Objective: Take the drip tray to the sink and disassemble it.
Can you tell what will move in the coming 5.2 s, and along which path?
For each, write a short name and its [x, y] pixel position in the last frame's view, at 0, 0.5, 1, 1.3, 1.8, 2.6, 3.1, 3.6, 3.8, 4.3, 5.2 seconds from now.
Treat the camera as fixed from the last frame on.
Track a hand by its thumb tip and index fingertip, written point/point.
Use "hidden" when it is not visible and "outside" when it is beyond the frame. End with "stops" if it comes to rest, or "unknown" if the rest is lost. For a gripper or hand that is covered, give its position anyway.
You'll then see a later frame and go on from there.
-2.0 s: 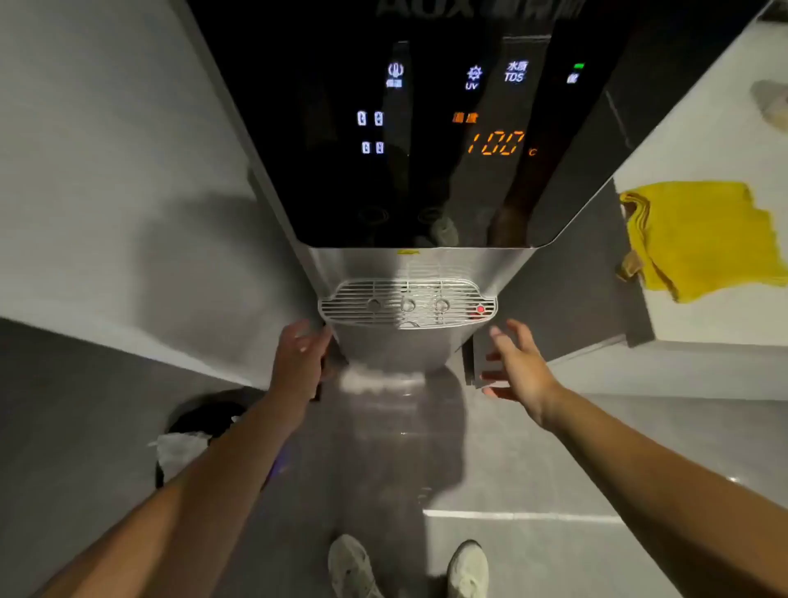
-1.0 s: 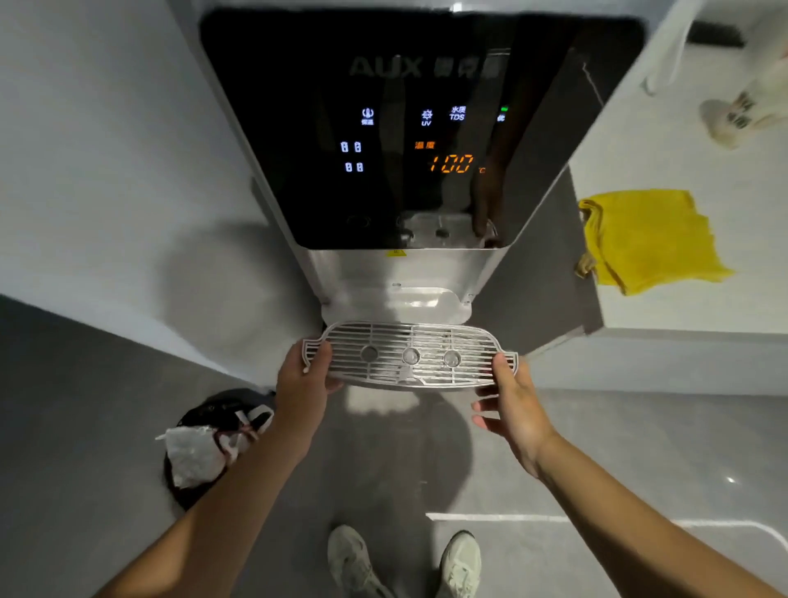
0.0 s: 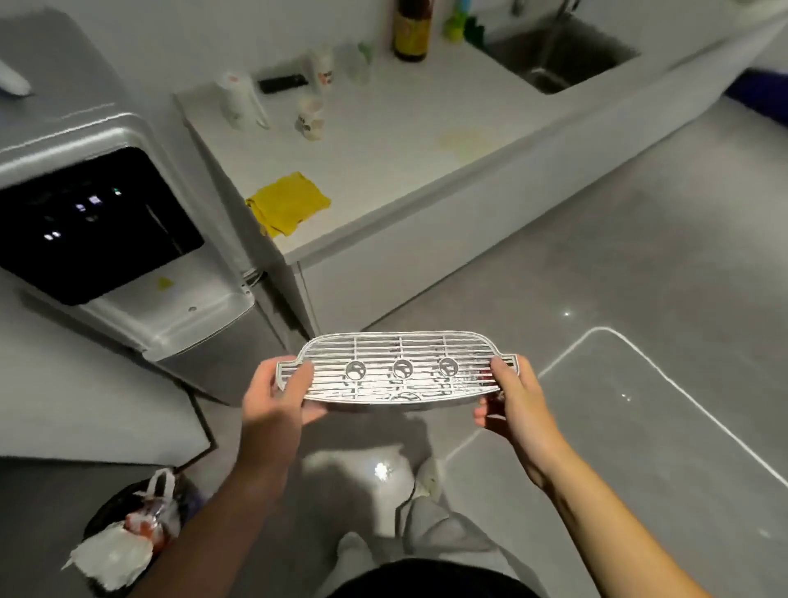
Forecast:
slatted drip tray grid: [401, 367] [609, 346] [702, 242] [714, 166] [711, 80] [652, 14] outside outside outside outside outside
gray drip tray base: [401, 379] [590, 359] [680, 261] [695, 189] [691, 104] [640, 37] [617, 12] [604, 4] [593, 9] [579, 11] [576, 16]
left hand: [307, 367]/[306, 365] [510, 314]/[510, 316] [616, 220]/[615, 224] [641, 151]/[639, 154] [639, 86]/[641, 87] [604, 32]/[601, 34] [605, 11]/[590, 25] outside/[579, 13] [591, 1]/[570, 13] [573, 5]/[556, 12] [568, 14]/[555, 15]
right hand: [491, 361]/[482, 368] [691, 372]/[673, 380] [770, 277]/[752, 282] [769, 201]/[755, 209] [753, 104]/[743, 108] [678, 27]/[669, 34] outside/[637, 1] outside outside outside/[584, 5] outside

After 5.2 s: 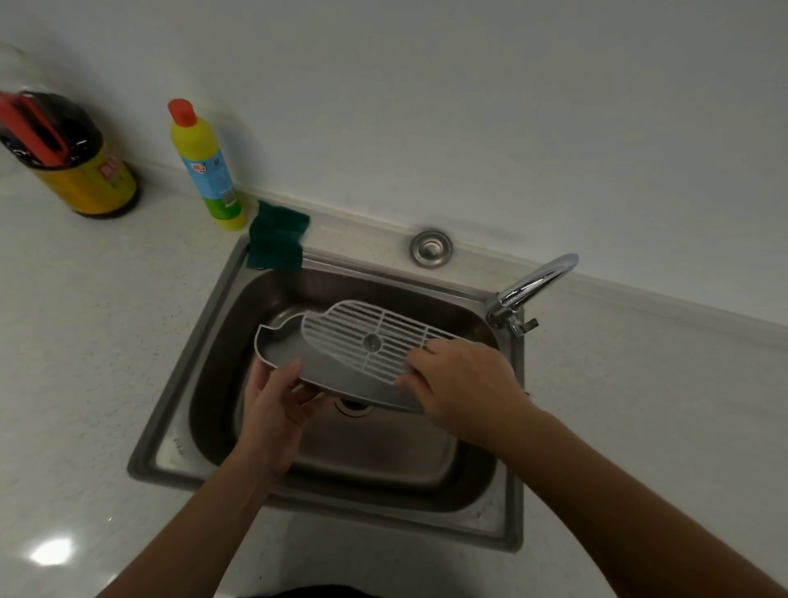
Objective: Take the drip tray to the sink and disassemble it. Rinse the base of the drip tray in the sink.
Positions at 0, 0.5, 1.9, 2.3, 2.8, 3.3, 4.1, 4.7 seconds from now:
slatted drip tray grid: [404, 353] [502, 403] [588, 452] [592, 458] [565, 448] stops
gray drip tray base: [359, 374] [345, 361] [427, 379] [386, 359] [373, 351] [384, 343] [442, 353] [441, 346]
left hand: [300, 365]/[297, 339] [301, 359]/[278, 334] [421, 421]/[419, 346] [363, 369]/[332, 331] [315, 357]/[305, 339] [327, 344]/[319, 328] [375, 360]/[363, 340] [345, 328]/[352, 320]
right hand: [398, 371]/[412, 370] [464, 403]/[470, 413] [528, 432]/[539, 443] [539, 405]/[558, 405] [538, 326]/[533, 334] [521, 331]/[523, 337] [544, 352]/[535, 369] [531, 369]/[523, 367]

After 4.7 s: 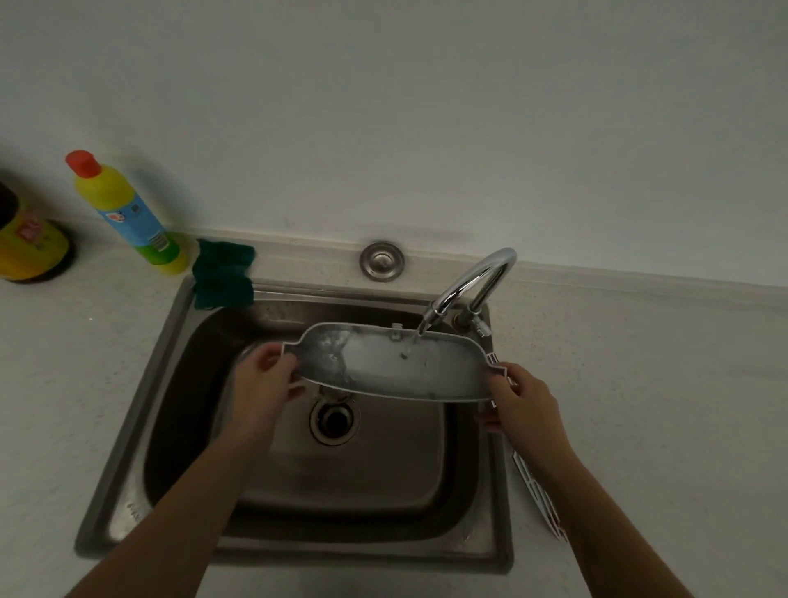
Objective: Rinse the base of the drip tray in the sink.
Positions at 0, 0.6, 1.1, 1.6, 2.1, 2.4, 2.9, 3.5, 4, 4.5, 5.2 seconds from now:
gray drip tray base: [394, 364] [350, 343] [369, 361] [403, 362] [378, 369] [379, 364] [365, 367] [390, 376] [404, 373] [333, 346] [334, 347]
left hand: [292, 360]/[299, 349] [265, 358]/[243, 321] [272, 386]/[268, 359] [305, 388]/[305, 362] [285, 378]/[279, 342] [284, 388]/[287, 361] [265, 375]/[264, 359] [307, 381]/[312, 360] [321, 359]/[332, 347] [273, 327]/[272, 314] [325, 391]/[314, 323]
right hand: [490, 373]/[481, 373] [435, 352]/[419, 349] [449, 373]/[449, 334] [495, 372]/[489, 346] [465, 346]/[466, 348] [445, 334]/[455, 321] [453, 336]/[448, 331] [444, 359]/[452, 337] [450, 380]/[470, 346] [405, 407]/[403, 367] [428, 407]/[429, 382]

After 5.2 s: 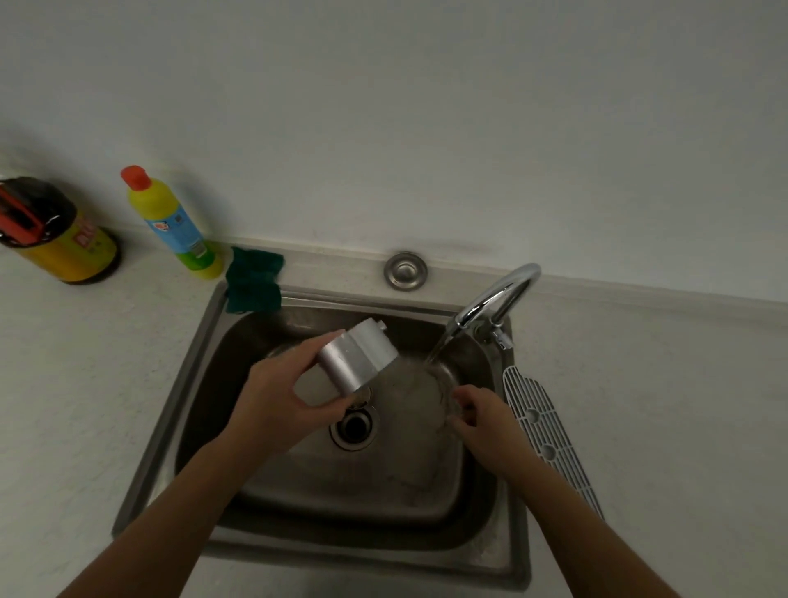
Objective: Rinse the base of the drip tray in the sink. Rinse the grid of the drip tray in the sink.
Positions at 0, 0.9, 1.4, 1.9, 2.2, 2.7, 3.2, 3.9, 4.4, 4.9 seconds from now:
slatted drip tray grid: [552, 450] [499, 473] [296, 458] [258, 450] [250, 461] [289, 442] [371, 368] [382, 365] [353, 361] [333, 366]
gray drip tray base: [358, 355] [259, 393] [133, 360] [113, 364] [109, 364] [100, 365] stops
left hand: [350, 398]/[341, 332] [177, 426]/[168, 414] [59, 408]/[67, 419] [27, 418]/[45, 427] [15, 412]/outside [302, 384]/[311, 380] [320, 368]/[332, 364] [316, 380]/[327, 379] [292, 383]/[302, 381] [279, 396]/[280, 387]
right hand: [449, 417]/[449, 392] [478, 467]/[502, 416] [366, 469]/[383, 403] [350, 461]/[358, 396] [347, 462]/[354, 393] [347, 451]/[356, 380] [474, 383]/[466, 395] [492, 379]/[483, 384] [465, 355]/[460, 362] [444, 365]/[450, 352]

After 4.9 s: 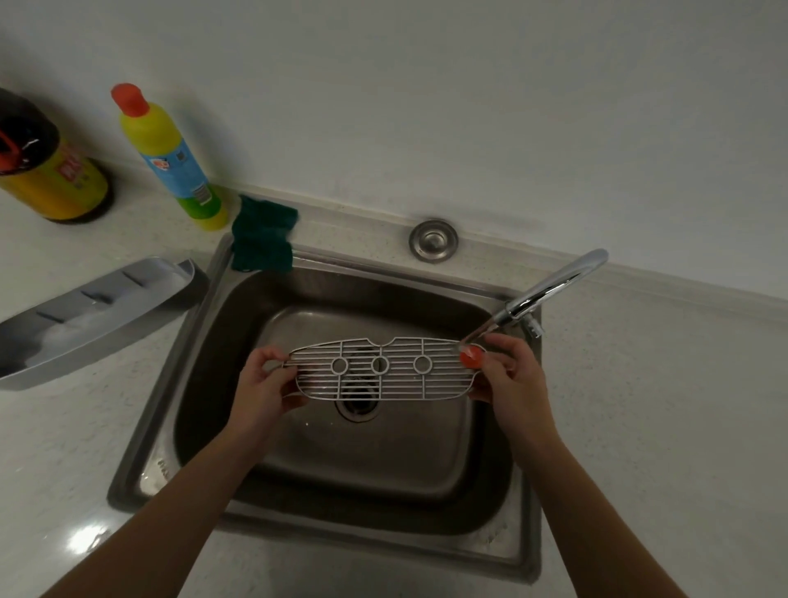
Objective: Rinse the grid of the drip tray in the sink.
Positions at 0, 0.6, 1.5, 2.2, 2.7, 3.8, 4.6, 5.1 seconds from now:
slatted drip tray grid: [382, 367] [428, 359] [491, 340] [505, 378] [510, 380] [506, 357] [374, 344] [316, 352]
left hand: [290, 369]/[292, 360] [346, 365]/[354, 369] [393, 330]/[402, 335] [404, 377]/[414, 380] [403, 378]/[413, 359] [399, 372]/[412, 355] [278, 340]/[290, 326] [250, 354]/[256, 332]
right hand: [476, 352]/[482, 338] [535, 334]/[522, 334] [621, 326]/[593, 334] [639, 360]/[612, 361] [645, 403]/[623, 369] [646, 363]/[629, 341] [513, 362]/[504, 342] [518, 332]/[525, 320]

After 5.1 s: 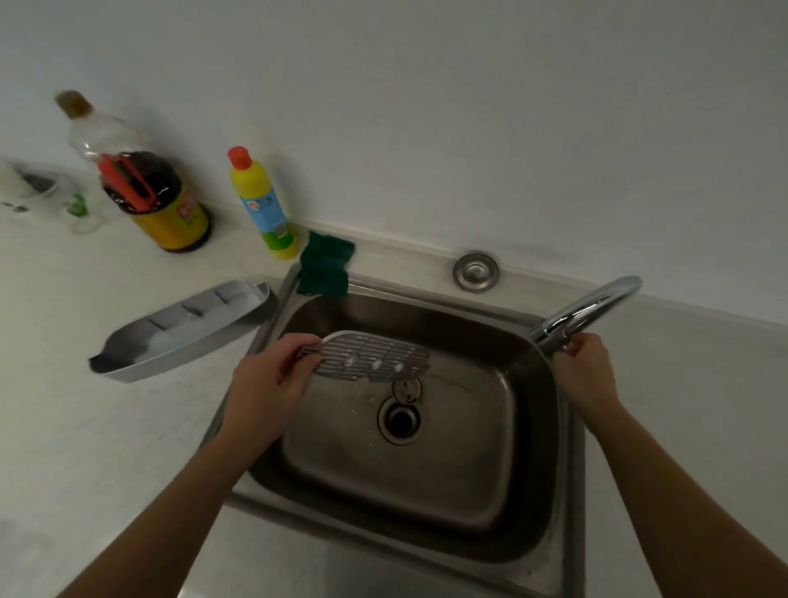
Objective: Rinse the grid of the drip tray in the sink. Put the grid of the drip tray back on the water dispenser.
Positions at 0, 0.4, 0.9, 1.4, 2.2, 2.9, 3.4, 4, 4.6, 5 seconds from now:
slatted drip tray grid: [368, 359] [369, 414] [283, 416] [163, 328] [178, 322] [190, 324] [154, 352] outside outside outside
gray drip tray base: [185, 329] [185, 329] [185, 329] [185, 329] [185, 329] [191, 334] [152, 362] outside outside outside
chrome faucet handle: [569, 345] [605, 376] [605, 376] hidden hidden hidden hidden hidden hidden hidden
left hand: [314, 356]/[320, 337] [283, 420]/[293, 403] [142, 466]/[163, 452] [94, 395]/[62, 368] [113, 365]/[97, 347] [99, 352]/[113, 356] [61, 388]/[63, 363] outside outside outside
right hand: [558, 359]/[565, 348] [452, 442]/[464, 386] [364, 413]/[379, 336] [230, 326]/[242, 263] [225, 326]/[236, 279] [248, 287]/[260, 304] [234, 325]/[244, 324] [39, 563]/[73, 543] outside outside

